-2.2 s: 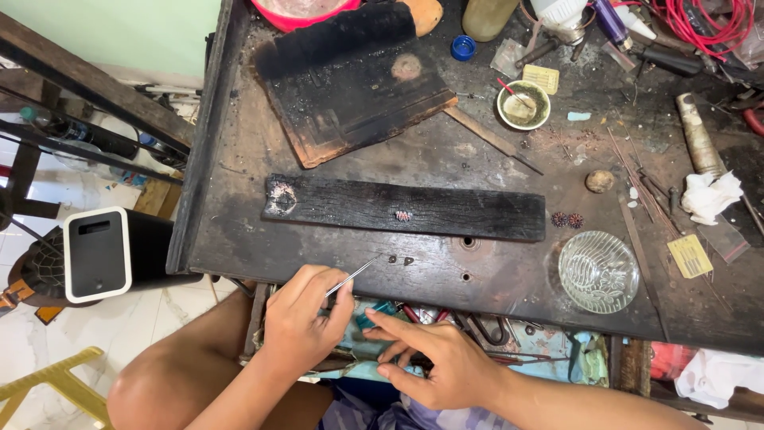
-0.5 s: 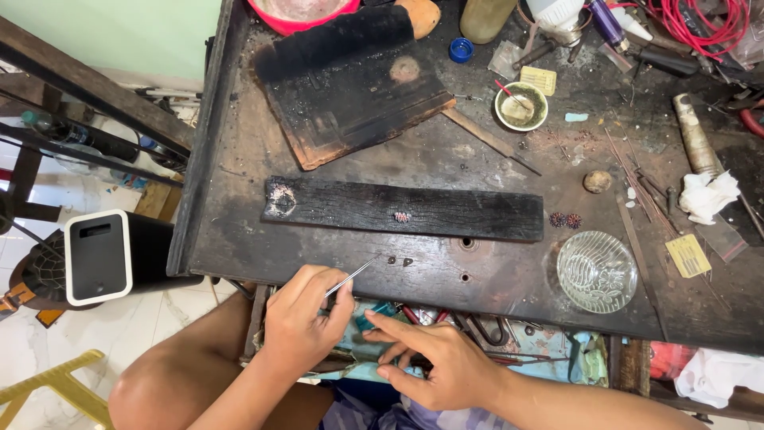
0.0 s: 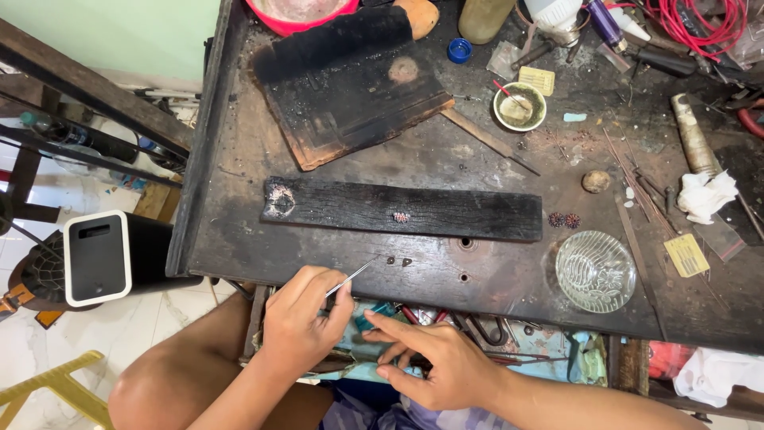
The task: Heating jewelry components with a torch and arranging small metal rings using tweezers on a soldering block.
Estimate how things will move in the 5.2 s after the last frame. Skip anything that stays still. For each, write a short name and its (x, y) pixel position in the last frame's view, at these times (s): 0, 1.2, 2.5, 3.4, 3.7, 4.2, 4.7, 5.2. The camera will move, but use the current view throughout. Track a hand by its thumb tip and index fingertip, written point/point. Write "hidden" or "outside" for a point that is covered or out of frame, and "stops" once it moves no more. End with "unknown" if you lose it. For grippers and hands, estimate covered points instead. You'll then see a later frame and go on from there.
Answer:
metal tweezers: (347, 279) (346, 280) (346, 281) (361, 221) (363, 221) (369, 224) stops
left hand: (342, 283)/(344, 283) (342, 284)/(343, 282) (342, 284)/(343, 284) (328, 209)/(347, 219) (322, 220)/(353, 219) (334, 226)/(358, 223) stops
right hand: (384, 370)/(369, 313) (383, 370)/(369, 313) (384, 371)/(368, 315) (389, 358)/(379, 319) (367, 323)/(383, 249) (351, 306)/(370, 236) stops

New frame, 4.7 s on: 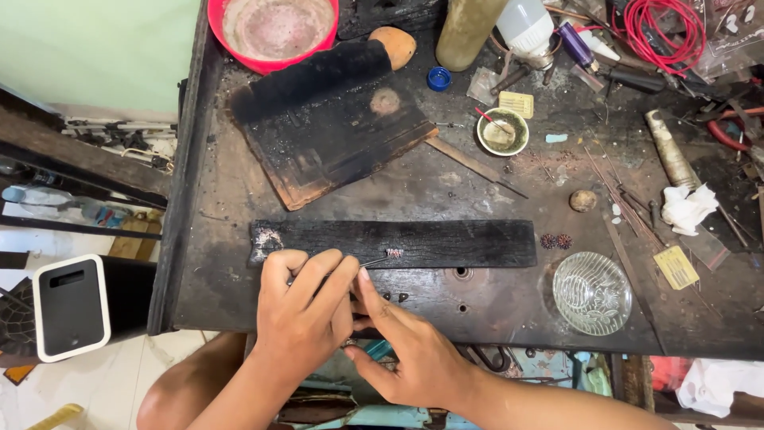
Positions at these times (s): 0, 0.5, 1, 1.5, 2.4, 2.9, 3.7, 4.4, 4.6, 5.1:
metal tweezers: (363, 264) (365, 263) (366, 263) (365, 264) (365, 265) (364, 267) (352, 255) (354, 254) (354, 255) (348, 258)
left hand: (330, 272)/(352, 270) (331, 271)/(353, 269) (333, 270)/(355, 267) (332, 269)/(355, 266) (332, 271)/(355, 266) (330, 275)/(351, 269) (335, 261)/(345, 257) (342, 258)/(347, 255) (342, 258)/(348, 257) (331, 260)/(339, 264)
right hand: (350, 351)/(363, 272) (351, 350)/(364, 273) (349, 351)/(364, 272) (349, 350)/(364, 273) (350, 351)/(365, 273) (351, 352)/(363, 278) (351, 357)/(354, 296) (353, 356)/(351, 302) (352, 356)/(352, 300) (354, 365)/(344, 325)

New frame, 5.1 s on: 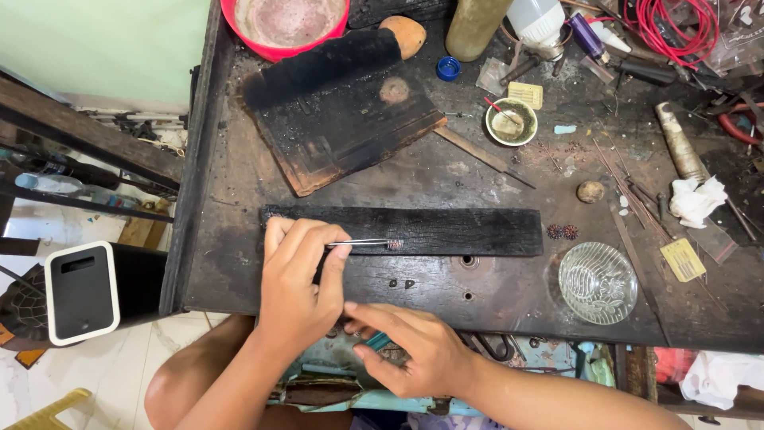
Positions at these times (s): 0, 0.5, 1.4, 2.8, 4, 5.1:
metal tweezers: (355, 242) (346, 278) (344, 263) (372, 243) (347, 285) (369, 232)
small beaded copper jewelry piece: (394, 245) (376, 267) (375, 261) (376, 266) (376, 266) (401, 233)
left hand: (338, 244)/(346, 248) (320, 281)/(335, 280) (328, 265)/(337, 267) (359, 247)/(366, 242) (325, 293)/(334, 285) (352, 229)/(361, 231)
right hand: (359, 348)/(350, 308) (352, 379)/(358, 368) (351, 379)/(359, 368) (351, 374)/(365, 368) (350, 378)/(358, 368) (353, 374)/(365, 369)

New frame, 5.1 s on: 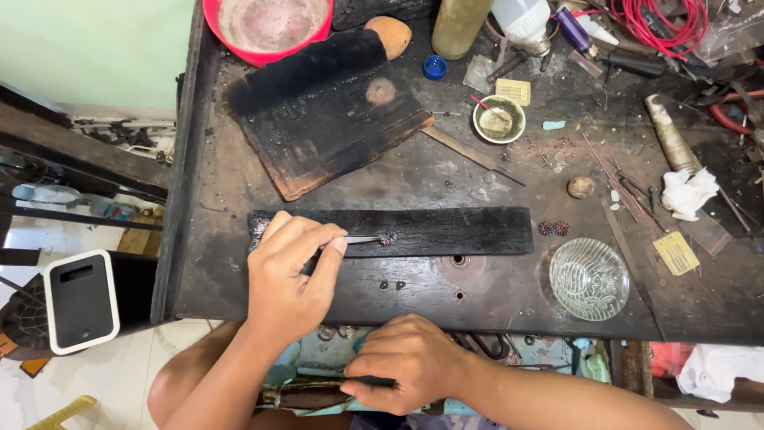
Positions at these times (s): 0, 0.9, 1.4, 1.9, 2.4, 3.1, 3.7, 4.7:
metal tweezers: (353, 240) (354, 243) (361, 259) (355, 249) (353, 237) stops
left hand: (336, 237)/(345, 239) (337, 244)/(344, 247) (342, 263)/(351, 257) (338, 252)/(346, 251) (334, 240)/(344, 240) stops

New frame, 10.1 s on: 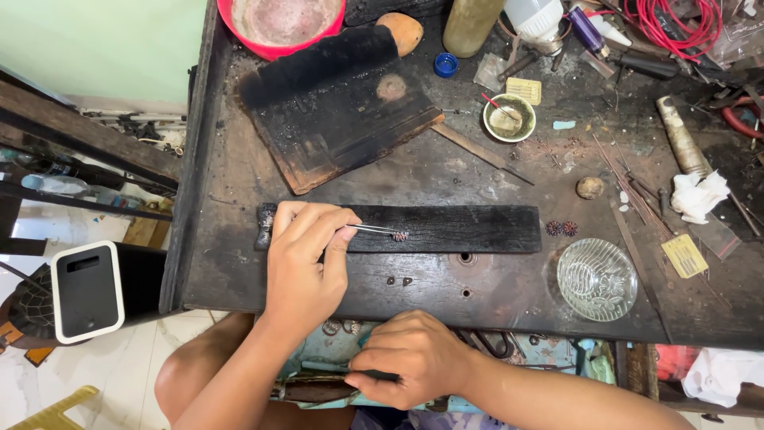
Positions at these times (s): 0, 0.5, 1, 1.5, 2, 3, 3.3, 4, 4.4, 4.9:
metal tweezers: (364, 228) (365, 228) (363, 229) (360, 232) (363, 231) (364, 228) (364, 228) (358, 226) (343, 276) (342, 310)
left hand: (343, 226)/(358, 226) (344, 227)/(359, 227) (343, 227)/(357, 227) (339, 233)/(353, 230) (341, 231)/(356, 230) (343, 227)/(356, 228) (343, 227)/(357, 228) (335, 228)/(348, 227) (341, 281)/(340, 278) (338, 317)/(336, 318)
right hand: (346, 375)/(360, 370) (347, 375)/(359, 369) (346, 375)/(360, 369) (346, 374)/(361, 369) (346, 375)/(360, 369) (347, 376)/(359, 369) (347, 375)/(359, 371) (347, 377)/(359, 370) (348, 382)/(357, 371) (351, 371)/(339, 340)

